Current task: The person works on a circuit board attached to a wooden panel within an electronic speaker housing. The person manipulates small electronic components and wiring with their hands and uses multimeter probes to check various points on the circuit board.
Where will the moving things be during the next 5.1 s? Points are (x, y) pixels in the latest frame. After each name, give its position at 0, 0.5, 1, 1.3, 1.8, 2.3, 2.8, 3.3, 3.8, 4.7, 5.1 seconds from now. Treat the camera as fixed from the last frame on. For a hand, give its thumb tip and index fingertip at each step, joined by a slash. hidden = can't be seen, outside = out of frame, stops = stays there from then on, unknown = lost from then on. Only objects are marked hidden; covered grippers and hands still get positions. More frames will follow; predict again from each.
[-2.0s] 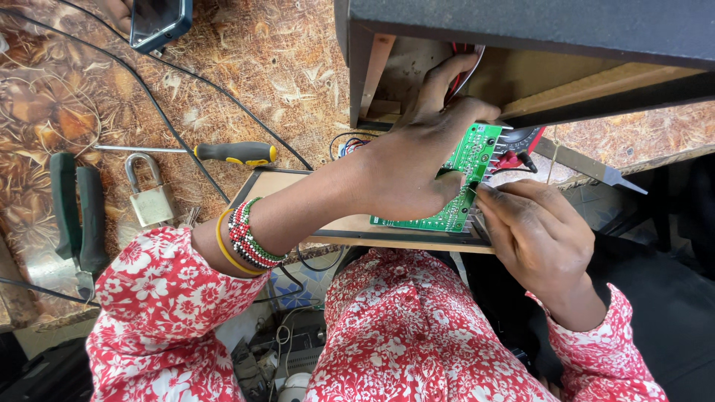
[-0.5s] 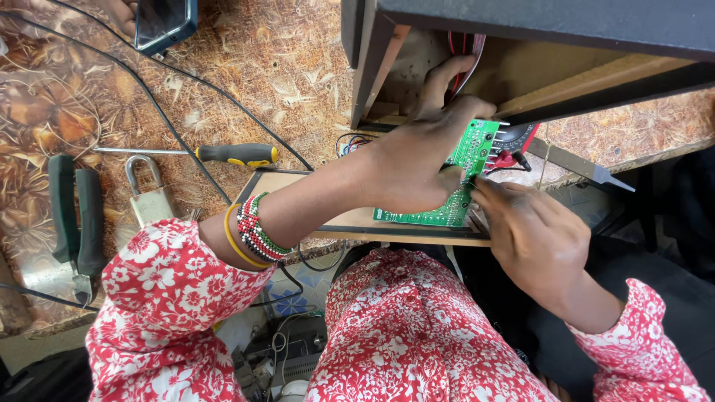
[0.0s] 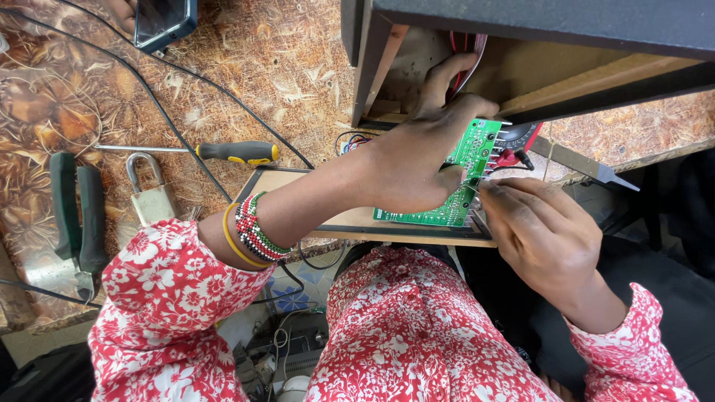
right hand: (488, 197)/(489, 190) (488, 200)/(485, 191) (490, 200)/(487, 190) (476, 210)/(484, 186) (476, 211)/(479, 187) (465, 209)/(475, 184) (472, 207)/(477, 185) (495, 194)/(483, 187) (492, 184)/(480, 175) (491, 184)/(469, 172) (484, 188)/(472, 179)

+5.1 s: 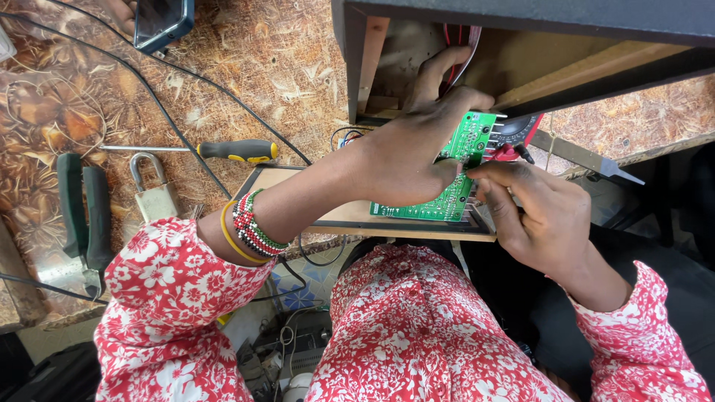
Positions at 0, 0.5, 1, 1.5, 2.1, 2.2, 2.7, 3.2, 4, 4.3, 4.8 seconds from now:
small thin metal blade: hidden hidden hidden (486, 175) (478, 180) (474, 177) stops
right hand: (487, 182)/(475, 172) (488, 181)/(473, 170) (487, 175)/(470, 165) (508, 182)/(493, 161) (492, 190)/(492, 197) (491, 188)/(488, 192) (484, 190)/(475, 198) (491, 194)/(478, 202) (480, 185)/(493, 201) (479, 185)/(496, 202) (482, 187)/(492, 196)

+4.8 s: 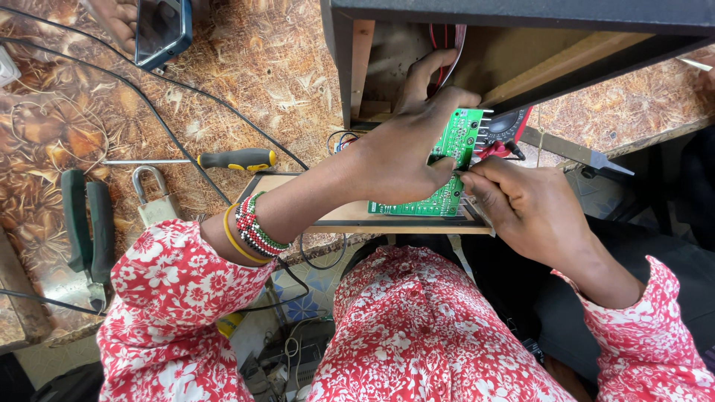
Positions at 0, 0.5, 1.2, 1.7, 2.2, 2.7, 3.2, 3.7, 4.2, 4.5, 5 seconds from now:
right hand: (470, 182)/(481, 191) (476, 187)/(472, 194) (467, 186)/(473, 201) (463, 182)/(470, 202) (473, 189)/(466, 189) (468, 181)/(470, 183) (483, 189)/(477, 179) (471, 187)/(471, 180) (474, 188)/(466, 180) (470, 202)/(464, 176) (457, 187)/(462, 173)

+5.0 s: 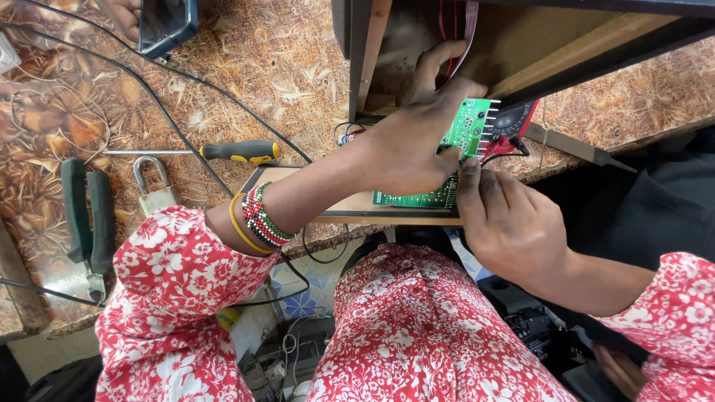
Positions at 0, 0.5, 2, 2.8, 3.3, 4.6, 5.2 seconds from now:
right hand: (468, 179)/(472, 164) (487, 175)/(483, 169) (481, 176)/(486, 173) (468, 197)/(475, 169) (473, 190)/(474, 160) (484, 174)/(477, 162) (556, 234)/(526, 218)

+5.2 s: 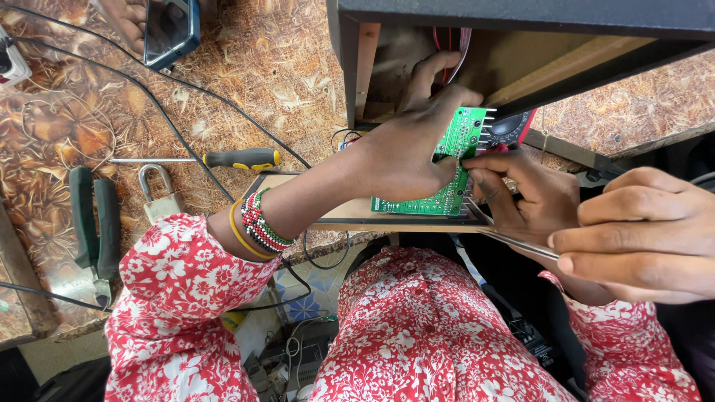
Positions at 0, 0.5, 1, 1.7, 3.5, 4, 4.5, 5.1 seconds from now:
right hand: (555, 236)/(525, 220) (622, 218)/(597, 220) (568, 185)/(499, 173) (584, 183)/(500, 171) (533, 191)/(494, 177) (572, 243)/(549, 231) (482, 181)/(473, 169) (483, 176)/(473, 165)

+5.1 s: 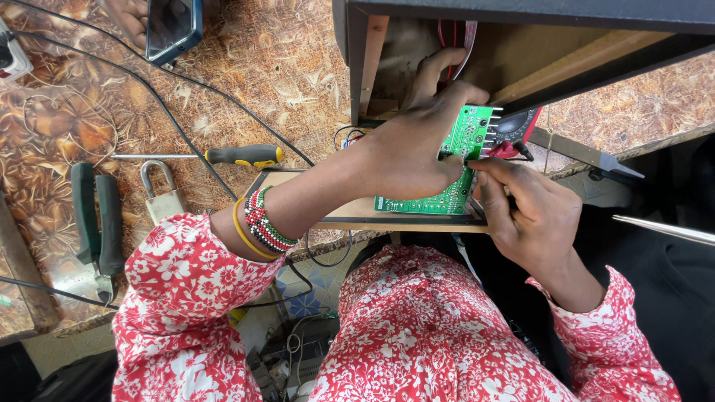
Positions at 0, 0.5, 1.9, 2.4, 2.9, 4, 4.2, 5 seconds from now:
right hand: (486, 173)/(476, 162) (488, 173)/(475, 161) (488, 175)/(474, 162) (485, 175)/(475, 163) (484, 177)/(473, 165) (545, 296)/(517, 274) (567, 302)/(549, 273) (542, 285)/(524, 259)

